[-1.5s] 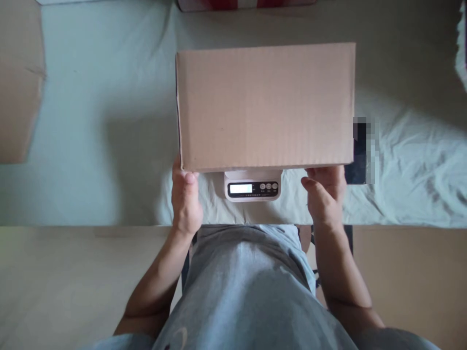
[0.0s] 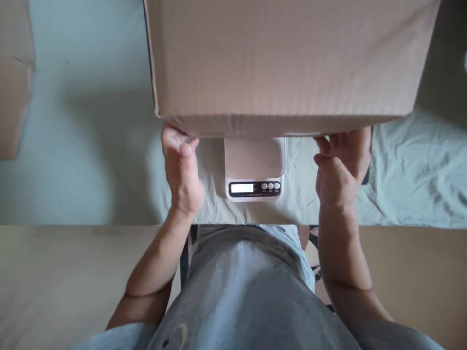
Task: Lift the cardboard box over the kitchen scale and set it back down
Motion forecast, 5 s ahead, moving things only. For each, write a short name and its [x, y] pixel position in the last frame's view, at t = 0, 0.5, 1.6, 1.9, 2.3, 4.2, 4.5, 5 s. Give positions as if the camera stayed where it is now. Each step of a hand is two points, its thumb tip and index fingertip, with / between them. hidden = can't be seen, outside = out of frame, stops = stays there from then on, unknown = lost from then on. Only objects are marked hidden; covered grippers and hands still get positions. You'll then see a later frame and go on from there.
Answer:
brown cardboard box: [287, 56] [261, 38] [269, 37] [291, 58] [275, 100] [267, 58] stops
left hand: [184, 149]/[191, 124] [197, 109]/[200, 95] unknown
right hand: [317, 154]/[335, 120] [297, 120]/[298, 100] [320, 103]/[323, 81] [343, 156]/[350, 124] [321, 182]/[334, 151] [299, 126]/[305, 97] [296, 122]/[307, 100] [296, 126]/[306, 96]

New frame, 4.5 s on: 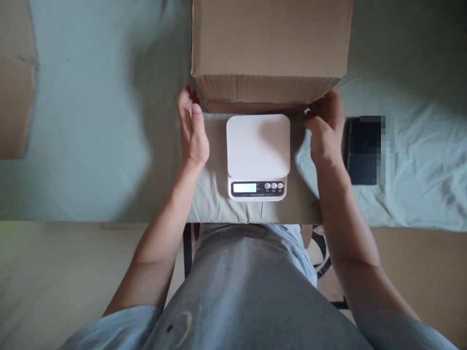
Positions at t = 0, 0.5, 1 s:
brown cardboard box: [270, 49] [270, 51] [292, 54]
left hand: [194, 108]/[190, 89] [187, 98]/[188, 85] [184, 133]/[183, 100]
right hand: [301, 120]/[314, 96] [302, 124]/[313, 92] [323, 141]/[351, 93]

